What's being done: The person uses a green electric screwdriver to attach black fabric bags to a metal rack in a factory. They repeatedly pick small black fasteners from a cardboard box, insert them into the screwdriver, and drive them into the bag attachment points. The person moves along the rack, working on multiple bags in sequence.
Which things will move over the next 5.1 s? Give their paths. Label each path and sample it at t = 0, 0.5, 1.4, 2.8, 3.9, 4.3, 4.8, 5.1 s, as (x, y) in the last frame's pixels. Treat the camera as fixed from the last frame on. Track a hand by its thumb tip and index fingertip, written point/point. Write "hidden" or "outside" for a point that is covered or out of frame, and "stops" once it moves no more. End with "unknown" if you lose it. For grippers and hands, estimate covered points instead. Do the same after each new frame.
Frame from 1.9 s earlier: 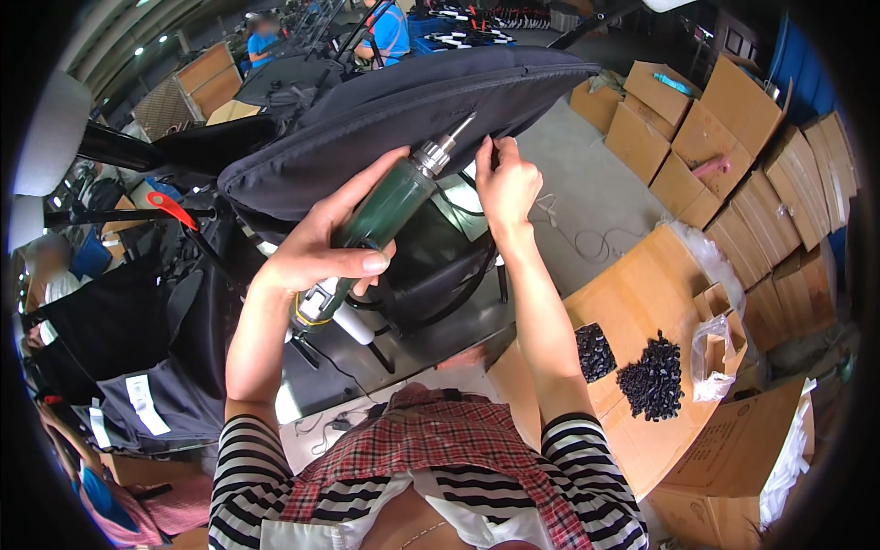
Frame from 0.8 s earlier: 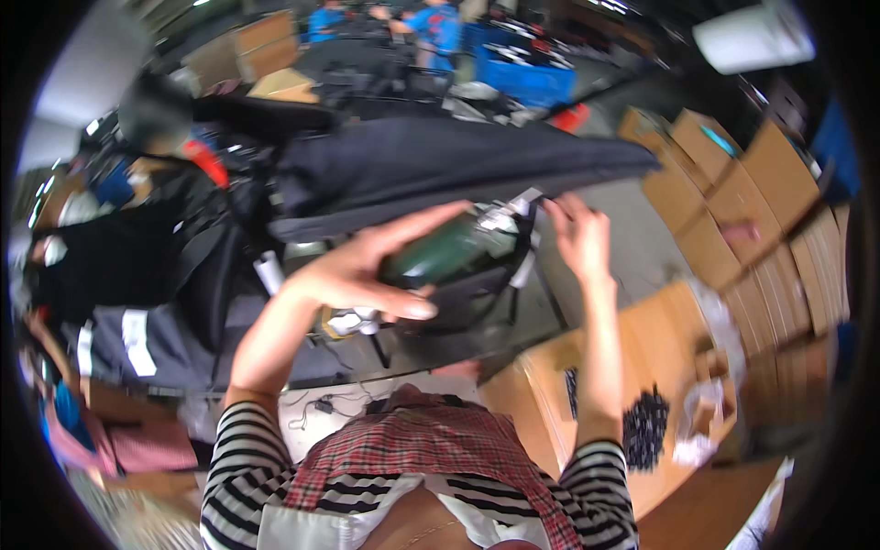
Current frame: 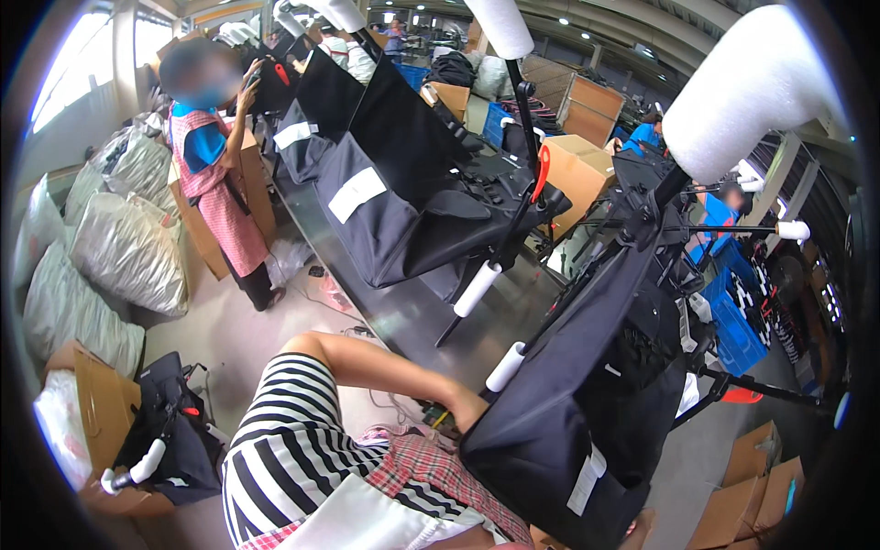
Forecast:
green electric screwdriver: (443, 417) (393, 408) (384, 378) (443, 389) (410, 414) (430, 446) (423, 442) (426, 413)
metal frame with black fabric bag: (598, 392) (573, 344) (415, 201) (395, 204) stops
small black fastener: hidden hidden hidden hidden hidden hidden outside (609, 502)
left hand: (473, 456)/(507, 442) (419, 429)/(434, 407) (408, 390)/(416, 369) (451, 402)/(457, 391) (428, 433)/(442, 419) (432, 459)/(451, 444) (430, 456)/(446, 439) (439, 436)/(460, 401)
right hand: (650, 487)/(649, 485) (671, 377)/(655, 366) (524, 274)/(507, 270) (597, 328)/(610, 316) (504, 458)/(518, 445) outside outside (604, 503)/(610, 502)

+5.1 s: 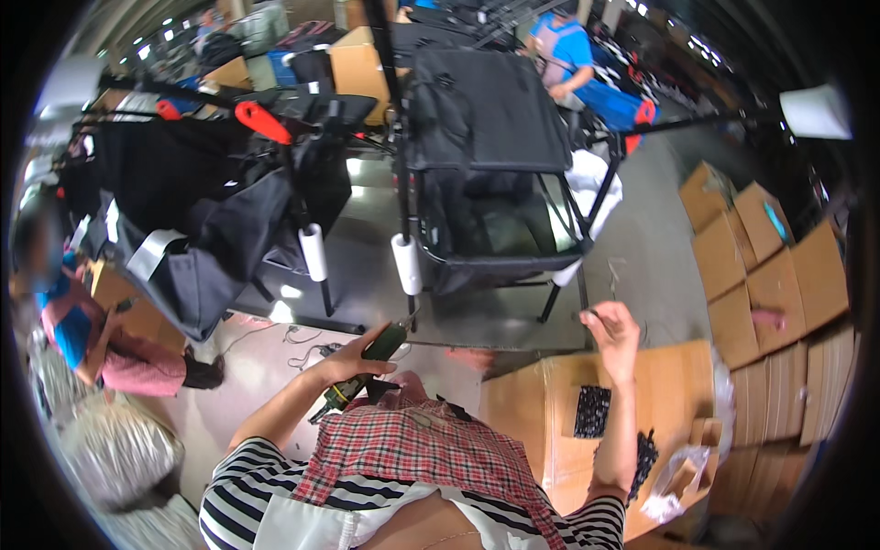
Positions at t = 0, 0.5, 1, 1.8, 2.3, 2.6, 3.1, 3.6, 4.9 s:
green electric screwdriver: (369, 362) (348, 297) (337, 260) (325, 268) (327, 269) (327, 270) (332, 272) (327, 273) (326, 280)
small black fastener: (590, 313) (408, 179) (395, 168) (381, 178) (380, 178) (380, 178) (378, 179) hidden (375, 192)
left hand: (393, 372)/(387, 326) (365, 349)/(356, 244) (340, 303)/(355, 217) (292, 304)/(365, 229) (296, 304)/(366, 229) (296, 307)/(366, 229) (299, 318)/(367, 233) (291, 311)/(365, 233) (289, 315)/(366, 245)
right hand: (587, 318)/(591, 314) (410, 190)/(405, 172) (404, 177)/(394, 160) (391, 186)/(369, 162) unknown

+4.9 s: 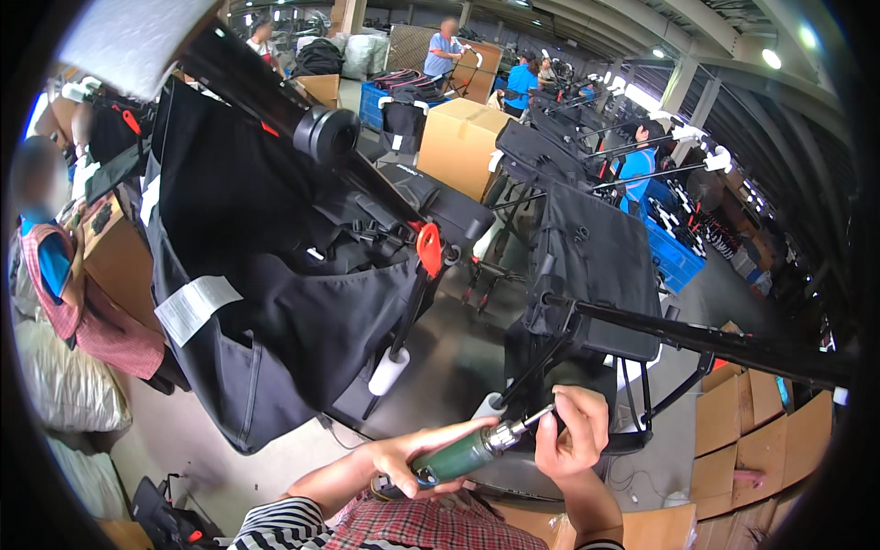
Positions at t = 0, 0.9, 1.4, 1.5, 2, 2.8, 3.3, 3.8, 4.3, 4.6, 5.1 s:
green electric screwdriver: (452, 459) (455, 429) (452, 438) (444, 431) (430, 407) (478, 377) (508, 382) stops
small black fastener: (554, 404) (552, 379) (553, 391) (541, 387) (511, 340) (545, 284) (568, 281) (570, 277) stops
left hand: (414, 497)/(493, 423) (416, 457)/(495, 403) (403, 465)/(492, 407) (393, 465)/(487, 400) (382, 443)/(466, 373) (448, 419)/(504, 343) (506, 430)/(523, 333) (509, 424)/(523, 327) stops
right hand: (546, 411)/(557, 395) (547, 393)/(557, 370) (554, 405)/(567, 383) (589, 391)/(604, 374) (554, 243)/(566, 224) (539, 465)/(543, 448) (562, 446)/(548, 424) (550, 266)/(546, 248) (553, 264)/(549, 257) stops

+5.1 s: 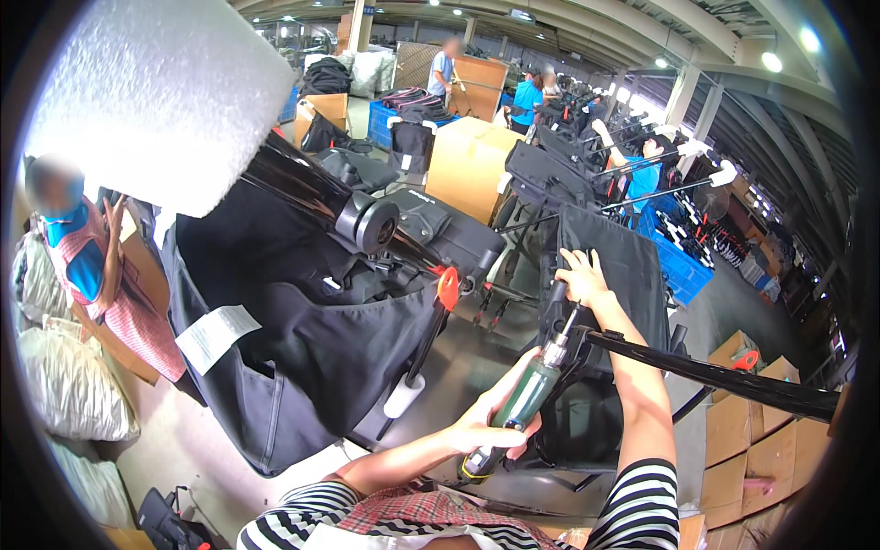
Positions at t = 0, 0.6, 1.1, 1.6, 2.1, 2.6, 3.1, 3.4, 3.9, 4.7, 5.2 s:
green electric screwdriver: (523, 401) (519, 404) (514, 455) (458, 521) (453, 512) (472, 481) (481, 460) (489, 461) (544, 493) (591, 504) (570, 536)
metal frame with black fabric bag: (605, 316) (614, 307) (700, 456) (609, 473) (603, 464) (619, 465) (655, 485) (647, 465) (644, 456) (641, 442) (600, 444)
small black fastener: (577, 304) (576, 305) (571, 340) (509, 386) (507, 379) (532, 342) (541, 326) (559, 329) (666, 376) (708, 374) hidden
left hand: (523, 442)/(535, 354) (524, 445)/(533, 351) (515, 508)/(519, 389) outside/(452, 454) outside/(467, 472) (457, 541)/(460, 414) (466, 517)/(482, 402) (476, 521)/(490, 394) outside/(563, 418) outside/(619, 433) outside/(600, 480)
right hand: (566, 292)/(559, 281) (568, 278)/(573, 271) (667, 345)/(671, 313) outside/(522, 528) (639, 447)/(665, 396) (697, 409)/(702, 405) (737, 364)/(743, 336) (709, 373)/(719, 331) (701, 363)/(721, 330) (717, 365)/(725, 322) (729, 404)/(743, 367)

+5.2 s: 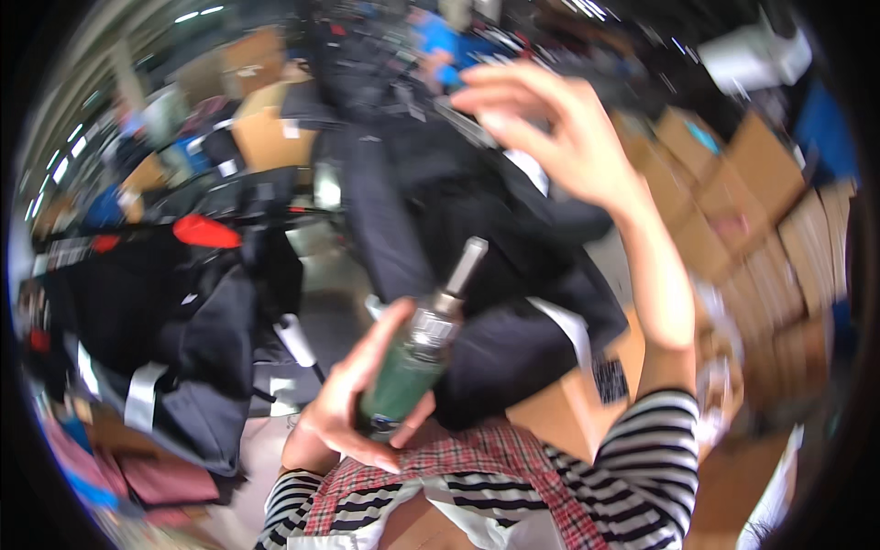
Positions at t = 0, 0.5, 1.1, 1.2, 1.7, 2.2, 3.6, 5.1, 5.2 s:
green electric screwdriver: (408, 368) (400, 372) (449, 383) (452, 389) (404, 389) (389, 386) (272, 333) (279, 214) (283, 207)
small black fastener: hidden (629, 362) (654, 275) (611, 246) (479, 244) (463, 246) (241, 189) (200, 67) (205, 61)
left hand: (395, 472)/(401, 294) (376, 452)/(425, 319) (440, 465)/(443, 315) (457, 472)/(448, 319) (430, 472)/(410, 318) (393, 477)/(402, 316) (281, 395)/(268, 281) (321, 220)/(224, 156) (321, 216)/(225, 156)
right hand: (494, 132)/(481, 88) (626, 362)/(629, 361) (647, 282)/(647, 283) (612, 256)/(617, 246) (486, 253)/(474, 230) (477, 252)/(462, 233) (371, 147)/(375, 120) (370, 164)/(376, 95) (345, 146)/(344, 51)

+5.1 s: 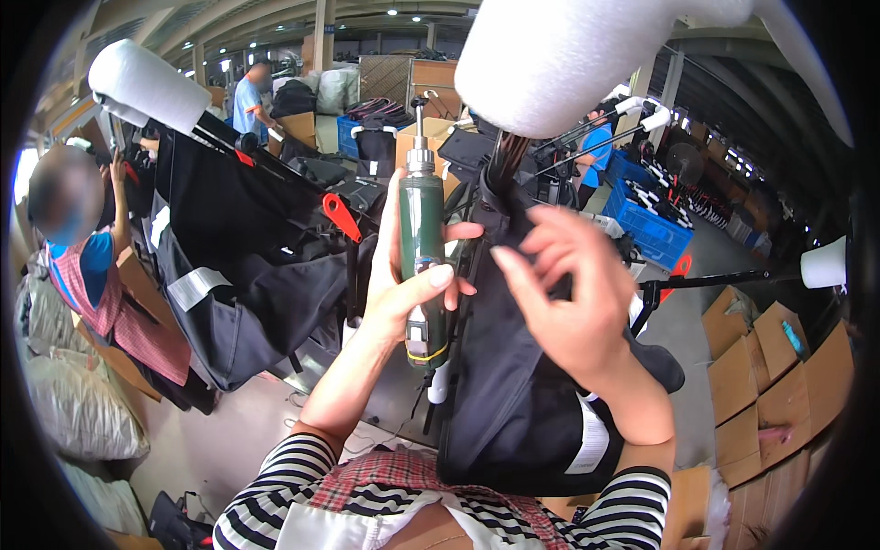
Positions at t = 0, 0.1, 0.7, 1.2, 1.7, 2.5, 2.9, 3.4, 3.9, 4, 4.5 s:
green electric screwdriver: (422, 247) (428, 245) (418, 352) (432, 352) (443, 362) (448, 363) (451, 362) (447, 358) (374, 433) (385, 451) (541, 367)
metal frame with black fabric bag: (529, 344) (529, 344) (517, 338) (519, 336) (521, 341) (525, 348) (527, 346) (530, 349) (537, 366) stops
small black fastener: (419, 100) (425, 98) (474, 238) (487, 233) (490, 231) (493, 231) (494, 232) (490, 228) hidden hidden hidden
left hand: (454, 273)/(401, 176) (454, 270)/(401, 176) (428, 416)/(428, 294) (447, 403)/(447, 293) (443, 393)/(473, 314) (451, 392)/(476, 305) (456, 393)/(478, 304) (443, 387)/(474, 310) (380, 457)/(413, 412) (401, 475)/(437, 451) (525, 425)/(571, 337)
right hand: (508, 254)/(539, 209) (498, 231)/(532, 162) (505, 233)/(494, 208) (507, 233)/(498, 205) (512, 234)/(501, 205) (511, 234)/(505, 202) (512, 233)/(504, 203) (503, 232)/(499, 203) (620, 336)/(631, 299) (669, 354)/(674, 340) (588, 417)/(581, 414)

